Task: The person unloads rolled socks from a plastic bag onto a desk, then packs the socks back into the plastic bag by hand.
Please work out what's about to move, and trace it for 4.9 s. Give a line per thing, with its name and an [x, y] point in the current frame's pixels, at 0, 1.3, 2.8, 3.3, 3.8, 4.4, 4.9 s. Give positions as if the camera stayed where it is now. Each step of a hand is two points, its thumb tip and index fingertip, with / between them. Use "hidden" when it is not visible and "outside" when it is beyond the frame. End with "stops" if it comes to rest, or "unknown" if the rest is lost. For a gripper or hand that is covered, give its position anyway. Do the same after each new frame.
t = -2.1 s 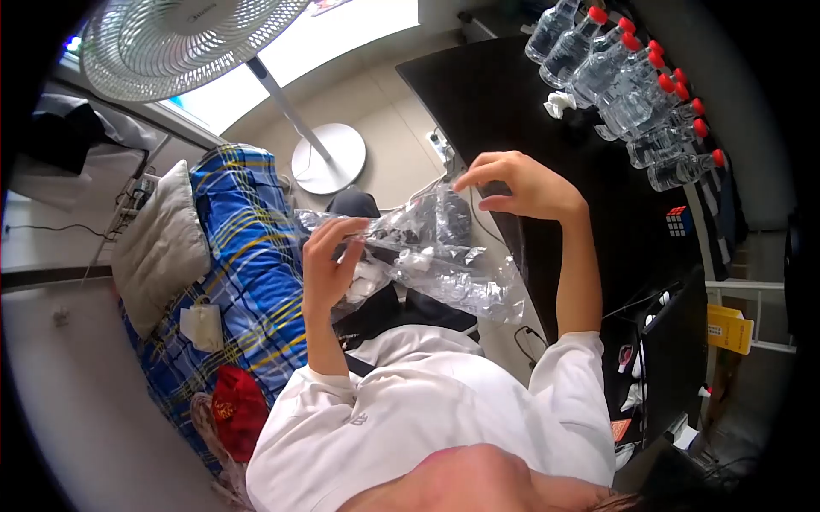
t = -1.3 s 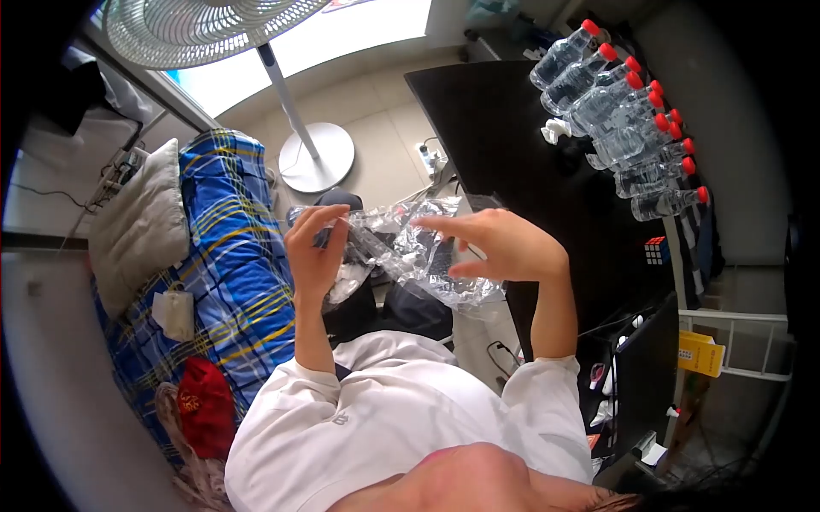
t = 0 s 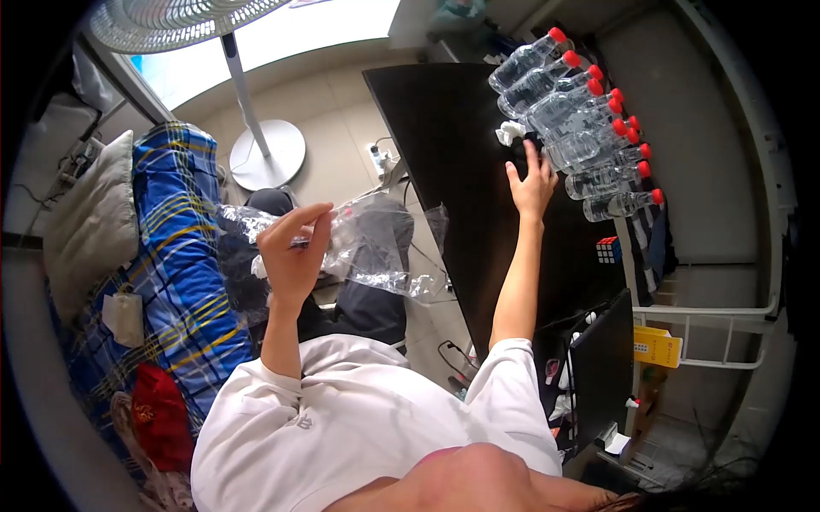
clear plastic bag: [352, 250] [321, 246] [318, 257] [334, 264] [343, 260] [336, 247] [324, 243]
rolled black sock: [523, 154] [403, 253] hidden hidden hidden hidden hidden
left hand: [326, 215]/[329, 203] [305, 211]/[308, 199] [303, 218]/[307, 207] [334, 228]/[341, 217] [346, 228]/[353, 218] [310, 206]/[315, 195] [304, 203]/[309, 196]
right hand: [511, 162]/[533, 144] [386, 269]/[375, 263] [340, 263]/[323, 266] [332, 294]/[329, 288] [337, 287]/[334, 279] [360, 243]/[353, 226] [485, 146]/[500, 125]

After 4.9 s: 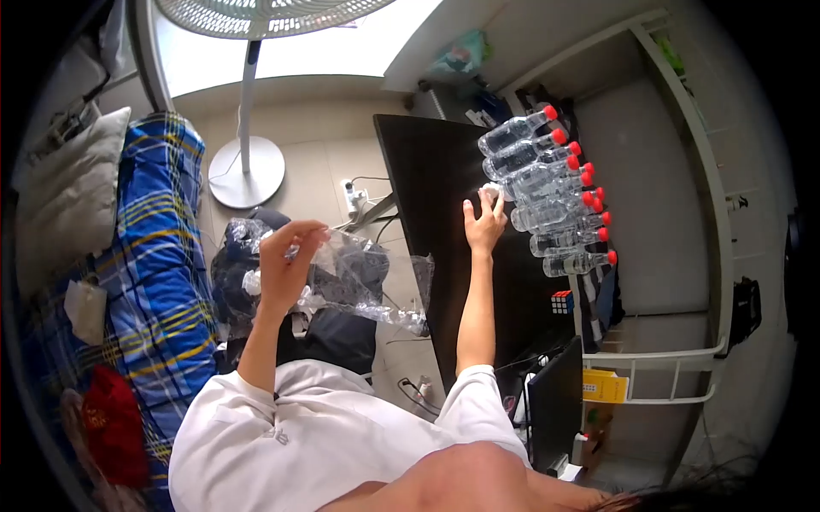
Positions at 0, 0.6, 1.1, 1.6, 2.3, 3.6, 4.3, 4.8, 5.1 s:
clear plastic bag: [331, 275] [325, 281] [318, 280] [332, 271] [343, 283] [482, 163] [551, 187] stops
rolled white sock: [491, 193] [474, 228] [353, 274] [343, 255] [330, 263] [452, 215] [491, 203] stops
left hand: [317, 234]/[323, 228] [312, 233]/[317, 226] [313, 234]/[320, 227] [293, 236]/[293, 218] [222, 269]/[230, 268] [511, 68]/[486, 72] [605, 116]/[595, 87] [634, 128]/[634, 89] [643, 135]/[642, 91]
right hand: [467, 203]/[483, 186] [503, 234]/[492, 235] [407, 287]/[386, 267] [411, 215]/[411, 213] [450, 209]/[443, 209] [533, 228]/[512, 202] [471, 231]/[484, 231] [430, 219]/[444, 197] [432, 217]/[446, 196]

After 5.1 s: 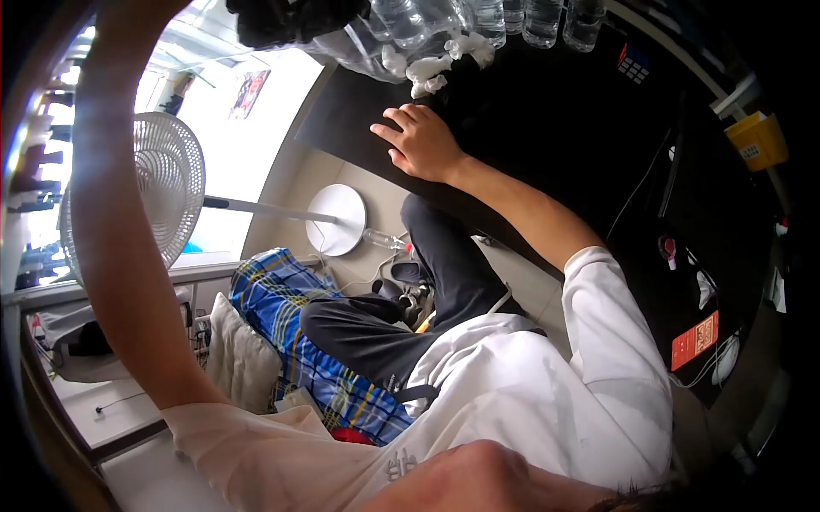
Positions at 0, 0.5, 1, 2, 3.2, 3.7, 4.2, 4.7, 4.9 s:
clear plastic bag: [359, 32] [269, 28] [277, 152] [370, 211] [390, 193] [358, 223] [391, 246] [367, 244] [379, 242]
rolled white sock: [393, 60] [377, 49] stops
rolled black sock: hidden hidden hidden hidden hidden hidden [476, 119] [476, 119] [485, 138]
right hand: [393, 150]/[375, 128] [395, 145]/[379, 119] [397, 143]/[389, 124] [401, 137]/[389, 116] [402, 136]/[393, 126] [395, 148]/[389, 140] [423, 235]/[419, 218] [469, 153]/[450, 120] [472, 154]/[464, 127]

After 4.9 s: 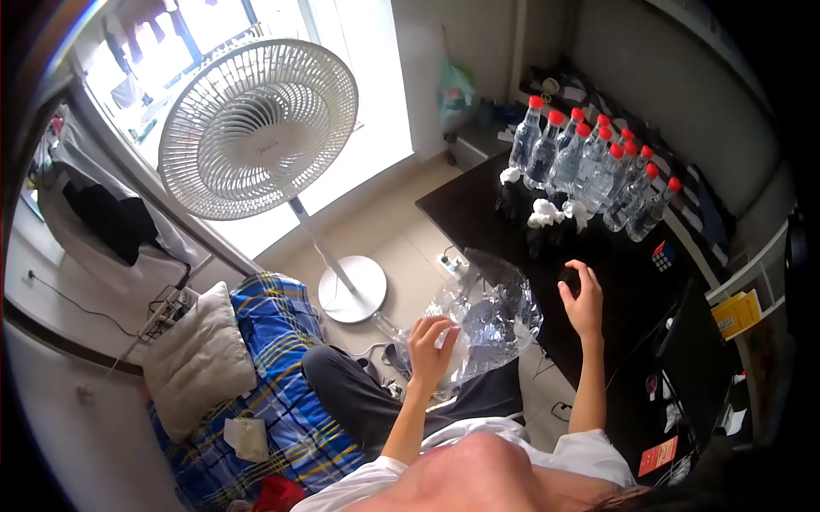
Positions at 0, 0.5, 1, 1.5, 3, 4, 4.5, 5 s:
clear plastic bag: [480, 320] [497, 334] [479, 331] [496, 323] stops
rolled white sock: [545, 214] [545, 214] [545, 214] [545, 214] [545, 214] [536, 220] [546, 238] [549, 240]
rolled black sock: [538, 242] [538, 242] [542, 242] [534, 266] hidden hidden hidden hidden
rolled black sock: [560, 236] [560, 236] hidden hidden [552, 269] hidden hidden hidden
right hand: [562, 286]/[567, 266] [543, 289]/[548, 268] [529, 256]/[532, 234] [539, 277]/[530, 251] [545, 285]/[552, 255] [537, 251]/[537, 229] [551, 237]/[559, 238] [566, 244]/[569, 239]

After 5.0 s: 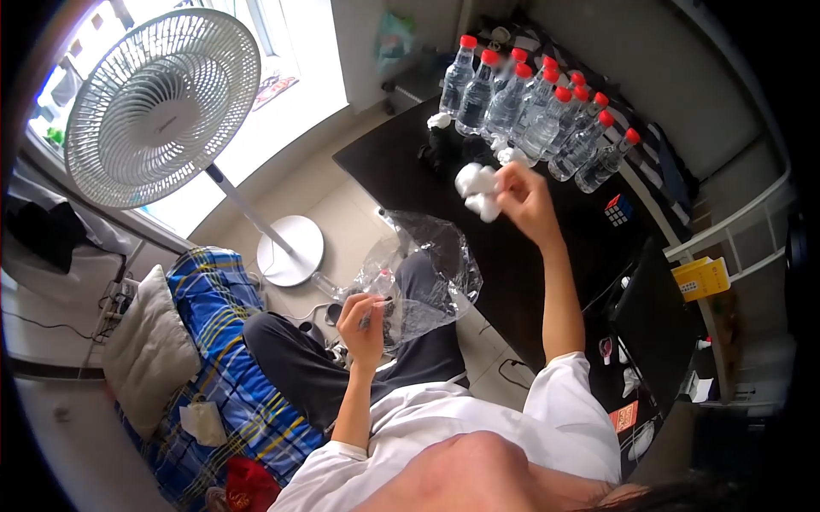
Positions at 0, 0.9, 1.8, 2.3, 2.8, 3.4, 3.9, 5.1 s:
rolled white sock: [515, 157] [510, 159] [497, 199] [497, 199] [497, 199] [495, 194] [428, 264] hidden
rolled black sock: hidden hidden [523, 166] [507, 183] [435, 250] hidden hidden hidden
right hand: [497, 194]/[500, 189] [480, 196]/[479, 168] [528, 175]/[534, 154] [508, 188]/[507, 160] [445, 265]/[427, 236] [489, 204]/[498, 187] [429, 258]/[429, 239] [559, 201]/[569, 187]

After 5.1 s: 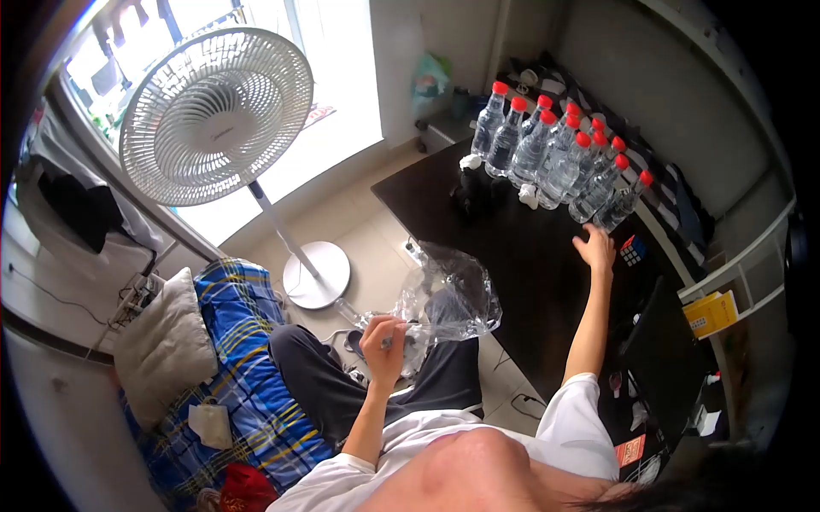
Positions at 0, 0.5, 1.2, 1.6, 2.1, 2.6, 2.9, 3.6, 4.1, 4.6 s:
clear plastic bag: [442, 301] [442, 299] [417, 300] [397, 310] [416, 303] [436, 302] [429, 297] [411, 295] [406, 289] [437, 316]
rolled white sock: [528, 196] [528, 196] [526, 197] [514, 202] [442, 282] [440, 292] hidden hidden hidden hidden
rolled black sock: [586, 234] [588, 239] [539, 210] [508, 243] [452, 298] hidden hidden hidden hidden hidden
rolled black sock: [470, 193] [470, 193] [470, 193] [470, 193] [470, 193] [470, 193] [470, 193] [479, 198] [473, 192] [443, 278]
left hand: [402, 324]/[403, 323] [399, 325]/[398, 325] [387, 319]/[386, 318] [367, 321]/[365, 320] [403, 323]/[401, 321] [410, 319]/[409, 317] [398, 319]/[396, 317] [382, 317]/[380, 316] [387, 321]/[385, 320] [406, 325]/[404, 323]
right hand: [577, 241]/[587, 228] [578, 243]/[588, 235] [537, 217]/[536, 194] [515, 202]/[514, 202] [449, 282]/[445, 283] [457, 284]/[448, 273] [480, 249]/[471, 225] [474, 206]/[477, 187] [471, 207]/[469, 182] [457, 293]/[433, 274]

